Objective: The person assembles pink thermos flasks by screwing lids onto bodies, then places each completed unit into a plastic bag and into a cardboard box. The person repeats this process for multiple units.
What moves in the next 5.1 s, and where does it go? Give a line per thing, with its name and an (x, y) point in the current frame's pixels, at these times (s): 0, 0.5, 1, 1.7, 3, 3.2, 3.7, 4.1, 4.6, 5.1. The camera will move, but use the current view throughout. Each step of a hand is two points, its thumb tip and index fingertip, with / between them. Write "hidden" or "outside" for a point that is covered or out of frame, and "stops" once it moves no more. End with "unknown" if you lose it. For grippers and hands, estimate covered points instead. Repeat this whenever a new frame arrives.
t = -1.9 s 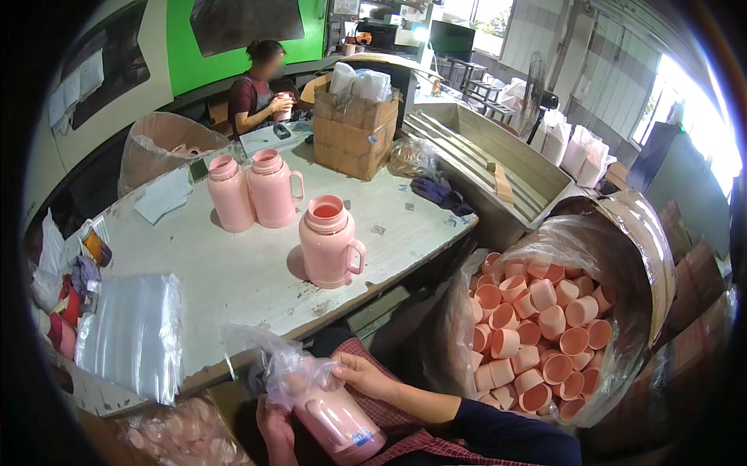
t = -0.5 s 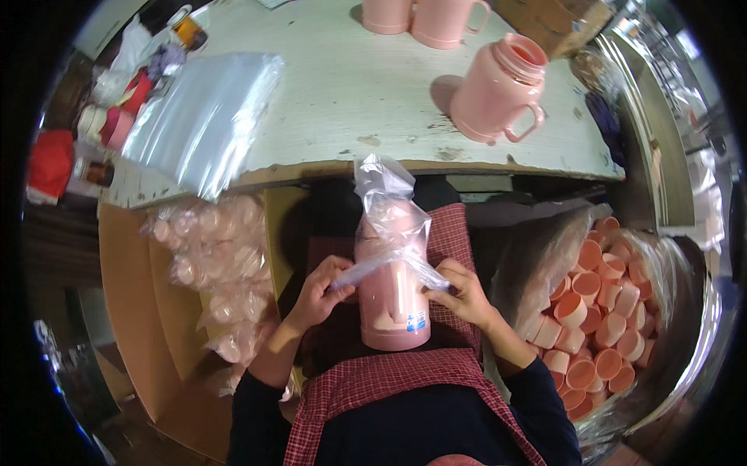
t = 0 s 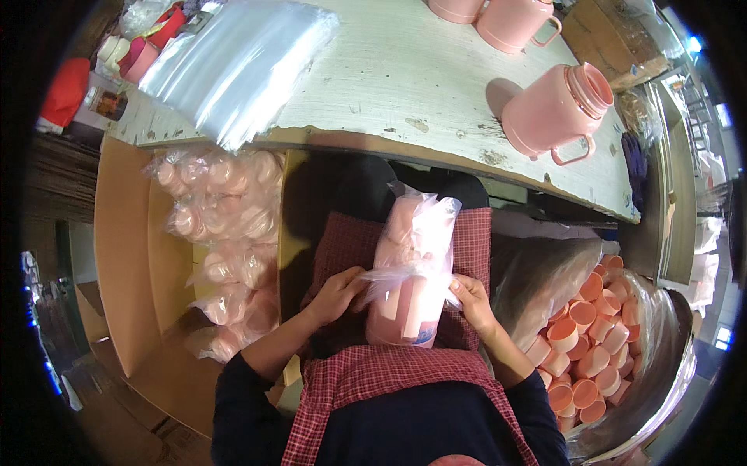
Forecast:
pink thermos flask: (410, 277) (397, 294) (169, 252) (207, 261) (193, 260) stops
clear plastic bag: (414, 250) (404, 265) (160, 276) (204, 262) (192, 260) stops
pink thermos flask: (553, 113) (553, 113) (553, 113) (553, 113) (548, 148) (443, 247) (395, 251) (372, 248) (389, 255) (389, 256)
pink cup-shaped lid: hidden hidden hidden hidden hidden hidden hidden (554, 359) (557, 358) (579, 365)
left hand: (367, 280)/(367, 286) (429, 273)/(432, 268) (167, 264)/(157, 254) (230, 241)/(229, 231) (397, 243)/(403, 231) (372, 208)/(393, 171) (410, 187)/(423, 178) (370, 158)/(402, 179) (386, 178)/(418, 185) (405, 181)/(420, 185)
right hand: (450, 283)/(438, 292) (468, 278)/(471, 270) (461, 219)/(467, 220) (460, 218)/(466, 220) (566, 159)/(577, 157) (468, 224)/(480, 218) (549, 336)/(559, 323) (527, 368)/(537, 361) (557, 370)/(572, 362) (581, 373)/(591, 360)

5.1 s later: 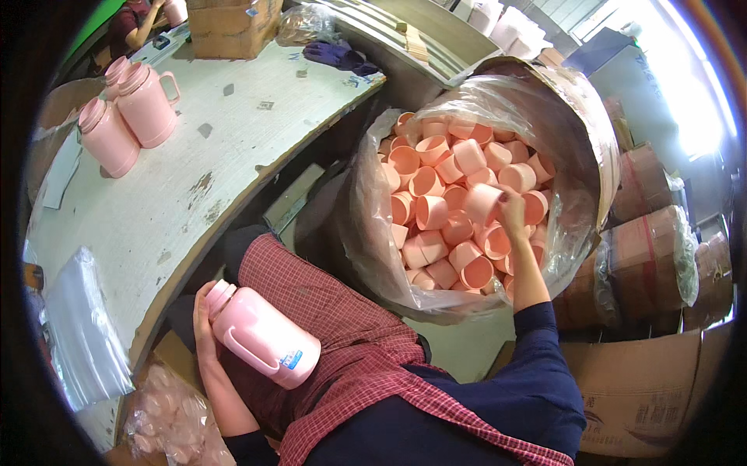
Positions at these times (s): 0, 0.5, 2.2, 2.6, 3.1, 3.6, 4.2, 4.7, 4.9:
pink thermos flask: (263, 336) (275, 334) (283, 338) (285, 336) (280, 334) (285, 336) (275, 346) (282, 347) (278, 352)
pink cup-shaped lid: (483, 204) (212, 287) (233, 300) (236, 296) (232, 295) (234, 302) (227, 316) (235, 311) (227, 321)
left hand: (198, 295)/(214, 281) (192, 302)/(191, 279) (216, 302)/(216, 291) (221, 296)/(217, 282) (217, 301)/(210, 281) (221, 307)/(214, 293) (210, 337)/(204, 279) (218, 333)/(210, 295) (216, 334)/(211, 310)
right hand: (493, 204)/(486, 188) (218, 280)/(207, 261) (229, 281)/(224, 281) (230, 278)/(227, 273) (234, 269)/(226, 271) (229, 273)/(221, 281) (217, 282)/(211, 296) (229, 278)/(224, 288) (226, 309)/(214, 299)

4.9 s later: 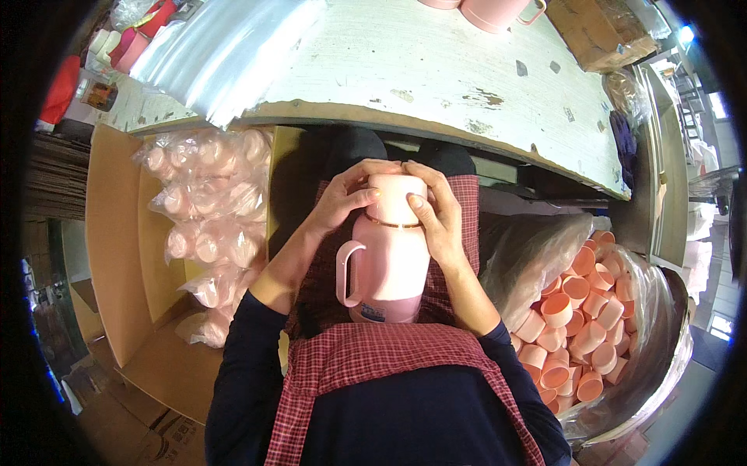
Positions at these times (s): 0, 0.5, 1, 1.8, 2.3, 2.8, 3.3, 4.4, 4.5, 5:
pink thermos flask: (389, 261) (391, 256) (398, 244) (398, 249) (400, 257) (392, 253) (394, 252) stops
pink cup-shaped lid: (397, 199) (402, 193) (411, 178) (405, 186) (413, 195) (396, 184) (403, 185) stops
clear plastic bag: hidden hidden hidden (303, 93) (358, 109) (424, 165) (412, 198) (397, 210) (403, 213) (406, 222)
left hand: (378, 196)/(393, 175) (363, 187)/(388, 164) (413, 200)/(418, 194) (337, 98)/(337, 110) (378, 153)/(398, 156) (357, 235)/(358, 219) (348, 240)/(346, 231) (331, 199)/(350, 201) (328, 211)/(340, 209) (356, 274)/(351, 252)
right hand: (413, 194)/(409, 173) (439, 180)/(419, 172) (408, 179)/(407, 162) (434, 159)/(413, 162) (439, 163)/(433, 160) (427, 256)/(435, 246) (424, 280)/(438, 265) (438, 248)/(425, 255) (446, 242)/(428, 256) (436, 269)/(442, 239)

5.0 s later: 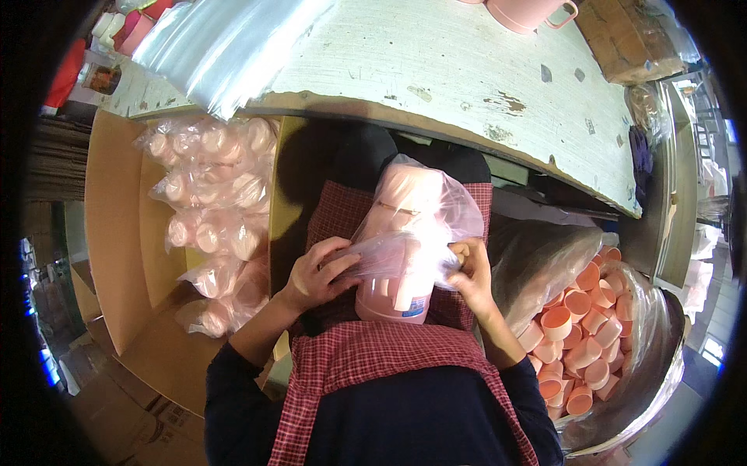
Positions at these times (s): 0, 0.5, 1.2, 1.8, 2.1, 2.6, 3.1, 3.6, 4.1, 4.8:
pink thermos flask: (403, 254) (403, 256) (406, 251) (403, 254) (410, 253) (399, 264) (168, 222) (175, 286) (188, 275) (188, 275)
pink cup-shaped lid: (413, 190) (415, 195) (420, 181) (415, 190) (427, 191) (414, 191) (216, 275) (163, 300) (183, 276) (183, 276)
clear plastic bag: (414, 227) (414, 225) (424, 211) (416, 216) (420, 227) (413, 242) (178, 231) (170, 285) (186, 274) (186, 274)
left hand: (359, 277)/(356, 256) (335, 227)/(346, 245) (378, 258)/(372, 230) (371, 226)/(374, 232) (356, 279)/(356, 273) (409, 229)/(426, 222) (191, 203)/(182, 181) (192, 261)/(189, 259) (239, 248)/(233, 242) (221, 260)/(214, 257)
right hand: (441, 278)/(450, 247) (464, 238)/(449, 248) (441, 257)/(458, 239) (452, 231)/(444, 242) (449, 260)/(447, 267) (449, 251)/(448, 258) (430, 199)/(429, 206) (386, 230)/(388, 232) (386, 224)/(401, 233) (386, 221)/(398, 232)

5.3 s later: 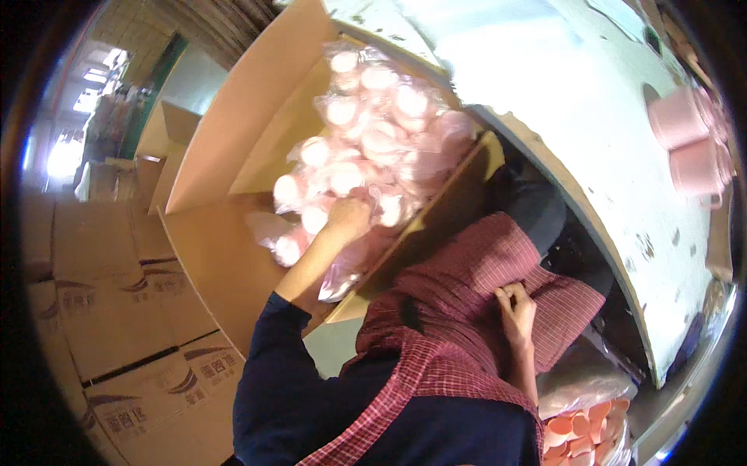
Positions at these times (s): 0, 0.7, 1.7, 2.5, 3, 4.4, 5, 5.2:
pink thermos flask: (698, 168) (698, 168) (691, 176) (687, 189) (682, 216) (628, 242) stops
left hand: (377, 217)/(371, 202) (509, 279)/(514, 278) (507, 291)/(515, 290) (512, 278)/(518, 278) (513, 282)/(519, 279) (579, 249)/(603, 201) stops
right hand: (498, 289)/(504, 293) (573, 284)/(570, 284) (696, 204)/(707, 214) (694, 194)/(715, 187) (691, 251)/(689, 260) (683, 258)/(672, 256) (683, 254)/(670, 263) (682, 253)/(671, 255)

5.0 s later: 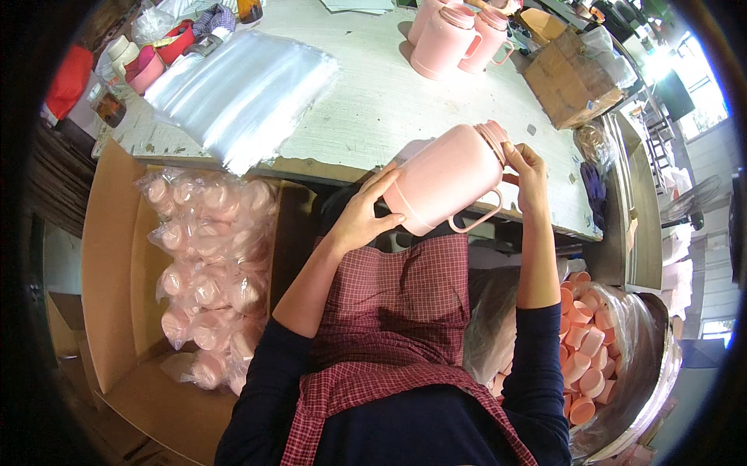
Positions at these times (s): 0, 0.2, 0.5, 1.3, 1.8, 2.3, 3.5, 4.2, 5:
pink thermos flask: (447, 178) (447, 179) (446, 177) (443, 179) (439, 187) (428, 228) stops
left hand: (403, 219)/(397, 168) (403, 220)/(398, 167) (405, 221)/(397, 168) (401, 221)/(396, 170) (403, 232)/(392, 176) (397, 274)/(389, 237) (394, 279)/(391, 240) (397, 279)/(388, 240) (408, 267)/(388, 237)
right hand: (507, 142)/(503, 159) (506, 143)/(499, 152) (504, 141)/(498, 151) (500, 140)/(496, 152) (490, 143)/(489, 155) (479, 182)/(462, 172) (483, 202)/(458, 195) (488, 201)/(462, 193) (482, 209)/(456, 197)

